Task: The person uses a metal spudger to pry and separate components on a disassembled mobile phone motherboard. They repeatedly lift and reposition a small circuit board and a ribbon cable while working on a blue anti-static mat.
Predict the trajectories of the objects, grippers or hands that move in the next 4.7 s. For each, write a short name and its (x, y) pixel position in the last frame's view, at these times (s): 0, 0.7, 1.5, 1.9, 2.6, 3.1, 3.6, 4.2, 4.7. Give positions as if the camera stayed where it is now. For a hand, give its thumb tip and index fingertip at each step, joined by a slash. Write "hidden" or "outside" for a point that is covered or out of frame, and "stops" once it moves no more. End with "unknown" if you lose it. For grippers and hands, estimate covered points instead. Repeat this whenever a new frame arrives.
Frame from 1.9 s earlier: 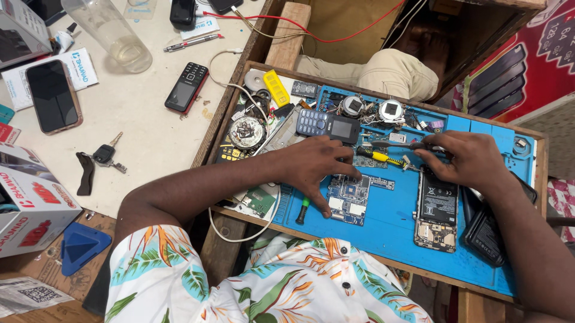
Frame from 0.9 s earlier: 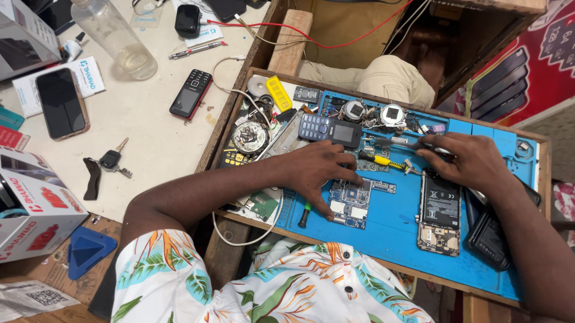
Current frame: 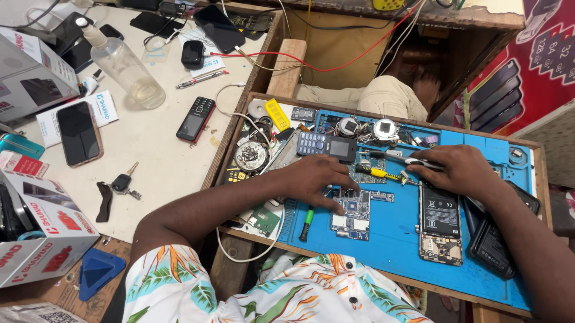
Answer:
grey and white toothbrush: (406, 160) (386, 199) (384, 199) (380, 197) (429, 166) (426, 168) (434, 166) (401, 182) (385, 179)
clear spray bottle: (124, 70) (124, 70) (156, 45) (107, 73) (104, 79) stops
blue L-shaped motherboard: (351, 214) (353, 216) (353, 216) (353, 216) (353, 216) (360, 203) (363, 199) (362, 198) (363, 206)
yellow and black screwdriver: (379, 173) (379, 173) (379, 173) (379, 173) (379, 173) (379, 173) (379, 173) (379, 173) (379, 187)
blue keypad phone: (327, 146) (327, 146) (327, 146) (327, 146) (327, 146) (327, 146) (327, 146) (327, 146) (319, 131)
left hand: (340, 217)/(358, 191) (285, 99)/(280, 67) (174, 49)/(139, 27) (110, 33)/(45, 24) (273, 102)/(271, 84) (348, 233)/(363, 200) (347, 222)/(363, 196) (351, 203)/(357, 180) (352, 163)/(363, 146)
right hand: (411, 173)/(412, 159) (393, 208)/(385, 193) (393, 206)/(385, 191) (386, 221)/(377, 188) (431, 199)/(441, 165) (436, 202)/(444, 167) (447, 177)/(446, 162) (417, 187)/(405, 168) (412, 184)/(393, 171)

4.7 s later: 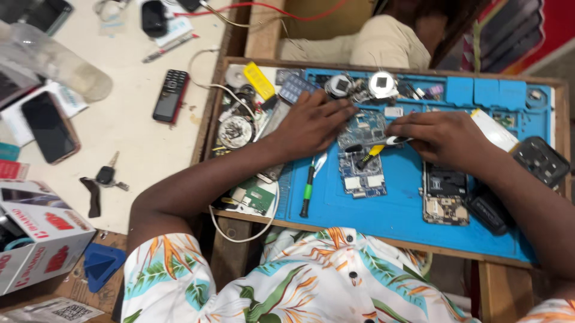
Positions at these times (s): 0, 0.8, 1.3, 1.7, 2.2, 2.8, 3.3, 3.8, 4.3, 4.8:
grey and white toothbrush: (382, 142) (391, 120) (391, 122) (390, 122) (390, 122) (400, 110) (401, 116) (428, 111) (418, 121) (407, 112)
blue L-shaped motherboard: (362, 174) (362, 174) (362, 174) (356, 180) (343, 191) stops
teal circuit board: (364, 128) (358, 135) (357, 135) (357, 137) (354, 136) (350, 131) (345, 132) (354, 164) (355, 174) (349, 163)
yellow and black screwdriver: (376, 151) (386, 127) (385, 127) (384, 128) (384, 128) (391, 112) (390, 111) (388, 110) (389, 109) (386, 114)
blue keypad phone: (304, 95) (295, 105) (292, 110) (292, 110) (292, 110) (286, 111) (284, 112) (295, 114) stops
left hand: (344, 128)/(355, 108) (347, 141)/(354, 114) (348, 143)/(358, 118) (348, 150)/(352, 120) (344, 155)/(358, 109) (342, 155)/(359, 100) (338, 142)/(346, 119) (348, 160)/(355, 144) (339, 224)/(366, 167) (333, 197)/(362, 146)
right hand: (412, 145)/(390, 132) (417, 128)/(405, 112) (415, 131)/(404, 116) (416, 133)/(403, 117) (415, 131)/(402, 116) (421, 119)/(412, 103) (422, 123)/(412, 108) (426, 100)/(431, 90) (421, 110)/(422, 100) (420, 125)/(417, 106)

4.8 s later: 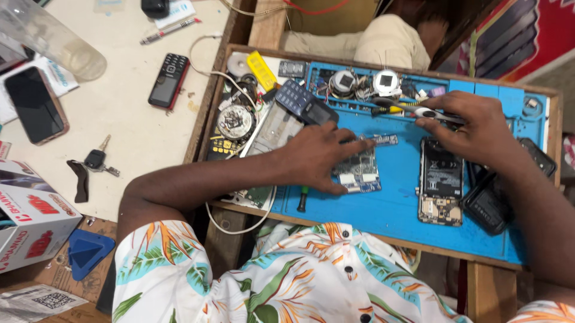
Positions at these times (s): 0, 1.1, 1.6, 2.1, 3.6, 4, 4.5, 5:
grey and white toothbrush: (415, 110) (376, 147) (389, 152) (377, 152) (384, 142) (389, 147) (386, 149) (386, 165)
left hand: (338, 191)/(369, 142) (339, 180)/(371, 125) (338, 179)/(368, 126) (339, 179)/(369, 125) (341, 176)/(370, 125) (342, 177)/(368, 128) stops
right hand: (428, 124)/(425, 105) (405, 160)/(378, 144) (415, 164)/(396, 148) (403, 165)/(381, 152) (407, 160)/(386, 140) (415, 162)/(392, 146) (408, 166)/(390, 152) (406, 173)/(389, 158)

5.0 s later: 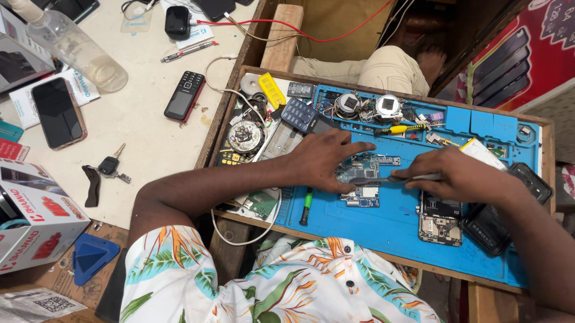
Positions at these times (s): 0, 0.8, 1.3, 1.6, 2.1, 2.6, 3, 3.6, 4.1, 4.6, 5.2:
grey and white toothbrush: (391, 179) (400, 179) (400, 175) (403, 173) (387, 179) (380, 179) (384, 178) (395, 163) (405, 160) (407, 159) (394, 159)
right hand: (410, 188)/(393, 173) (419, 186)/(405, 170) (414, 186)/(399, 171) (415, 184)/(400, 168) (407, 189)/(388, 173) (404, 192)/(382, 176) (407, 190)/(384, 173) (418, 176)/(394, 159) (424, 171)/(408, 153) (428, 174)/(412, 158) (420, 173)/(404, 159)

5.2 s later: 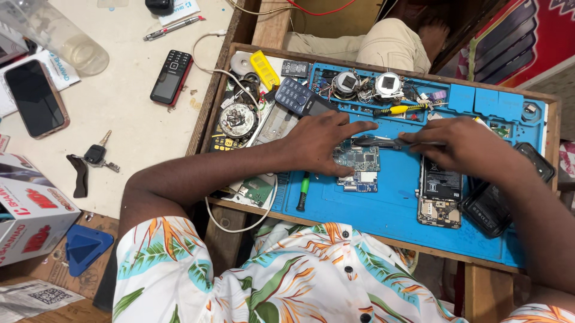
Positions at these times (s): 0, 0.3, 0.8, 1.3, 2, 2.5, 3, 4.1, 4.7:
grey and white toothbrush: (395, 143) (388, 146) (397, 153) (398, 160) (371, 159) (374, 158) (379, 163) (405, 153) (413, 144)
right hand: (422, 157)/(405, 142) (421, 159)/(403, 148) (415, 168)/(398, 150) (418, 171)/(397, 153) (395, 167)/(372, 150) (400, 169)/(380, 153) (406, 172)/(378, 156) (417, 163)/(410, 148) (425, 153)/(414, 137)

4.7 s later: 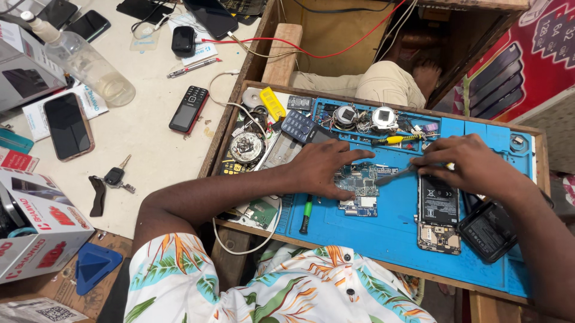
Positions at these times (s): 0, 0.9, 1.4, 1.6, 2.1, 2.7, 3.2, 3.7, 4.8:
grey and white toothbrush: (410, 170) (412, 153) (404, 181) (403, 187) (408, 160) (411, 163) (422, 162) (417, 161) (376, 162)
blue L-shaped motherboard: (359, 197) (359, 197) (349, 211) (344, 216) (339, 217) stops
teal circuit board: (357, 180) (357, 168) (353, 158) (355, 162) (356, 171) stops
small white strip: hidden (382, 165) (382, 165) (382, 165) (382, 165) (382, 165) (382, 165) (396, 172) hidden
left hand: (349, 199)/(371, 153) (349, 185)/(367, 142) (348, 177)/(361, 136) (352, 180)/(364, 141) (348, 190)/(357, 160) (346, 187)/(348, 163) (346, 188)/(346, 163) (346, 186)/(345, 162) (349, 188)/(369, 144)
right hand: (422, 179)/(410, 164) (434, 161)/(424, 147) (422, 187)/(411, 172) (417, 191)/(406, 179) (430, 169)/(421, 155) (436, 170)/(427, 156) (440, 167)/(438, 155) (441, 167)/(434, 153) (386, 176)/(377, 162)

